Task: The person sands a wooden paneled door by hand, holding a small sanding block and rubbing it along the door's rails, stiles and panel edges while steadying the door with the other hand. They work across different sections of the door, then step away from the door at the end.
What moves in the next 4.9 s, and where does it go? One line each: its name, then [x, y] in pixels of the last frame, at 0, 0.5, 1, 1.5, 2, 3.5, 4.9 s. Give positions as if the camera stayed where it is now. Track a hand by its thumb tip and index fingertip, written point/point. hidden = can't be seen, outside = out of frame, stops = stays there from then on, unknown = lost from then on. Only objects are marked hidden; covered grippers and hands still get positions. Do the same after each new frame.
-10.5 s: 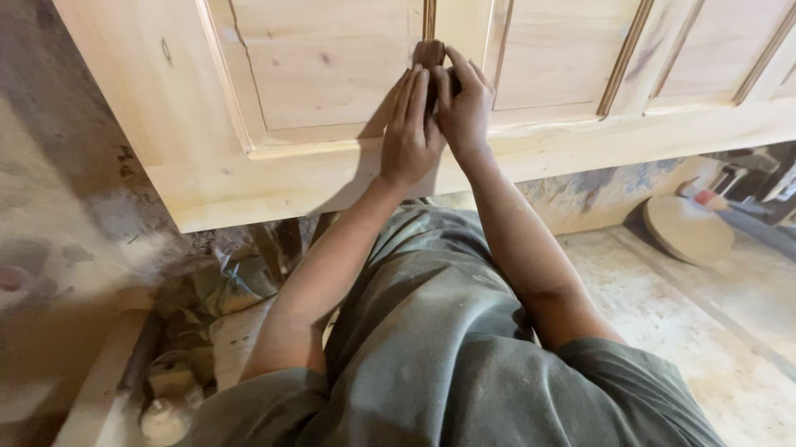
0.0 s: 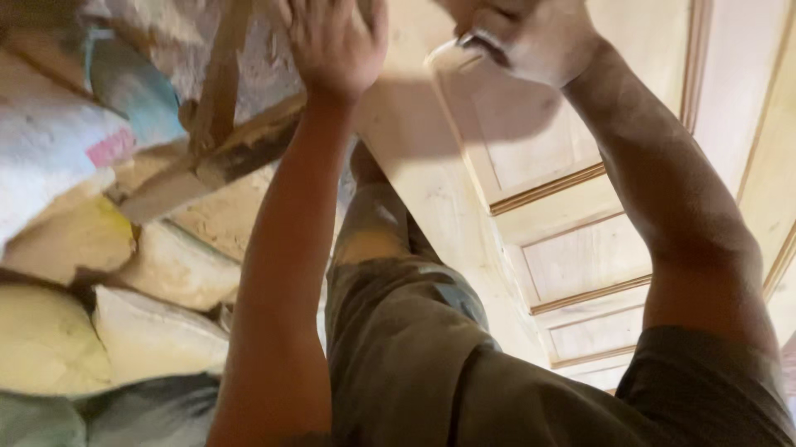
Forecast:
small brown sanding block: [479, 37] [544, 51] [603, 63] [475, 43] [512, 27] [501, 47] [514, 35]

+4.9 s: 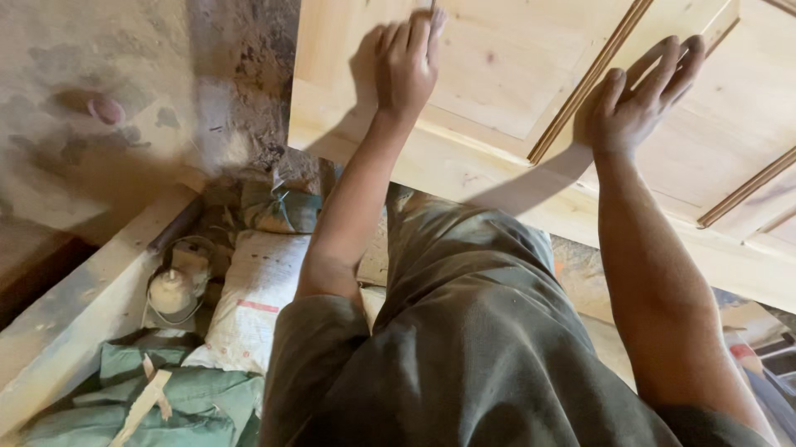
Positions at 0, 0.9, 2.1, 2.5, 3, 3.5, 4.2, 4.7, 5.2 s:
small brown sanding block: [434, 22] hidden [425, 16] [427, 9] outside [433, 9] [705, 218] [644, 325] [672, 374]
left hand: [436, 27]/[427, 30] [432, 16]/[429, 2] [425, 34]/[419, 33] [428, 17]/[426, 2] [428, 6]/outside [423, 22]/[421, 18] [721, 164]/[699, 160] [653, 295]/[648, 284] [665, 352]/[665, 339]
right hand: [624, 70]/[677, 37] [621, 83]/[674, 51] [619, 80]/[672, 49] [615, 78]/[667, 48] [612, 80]/[664, 51] [599, 77]/[657, 45] [648, 230]/[634, 223] [603, 357]/[587, 348] [627, 365]/[619, 358]

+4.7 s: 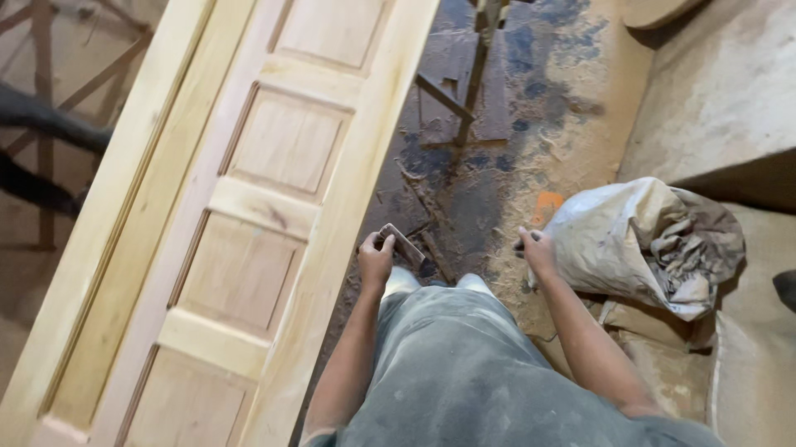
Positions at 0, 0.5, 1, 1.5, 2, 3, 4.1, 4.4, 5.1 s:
small brown sanding block: [403, 245] [500, 174] [578, 72] outside outside outside outside stops
left hand: [390, 233]/[389, 235] [500, 156]/[493, 156] [592, 43]/[585, 47] outside outside outside outside outside outside
right hand: [516, 222]/[512, 239] [542, 177]/[537, 186] [598, 75]/[594, 79] outside outside outside outside outside outside

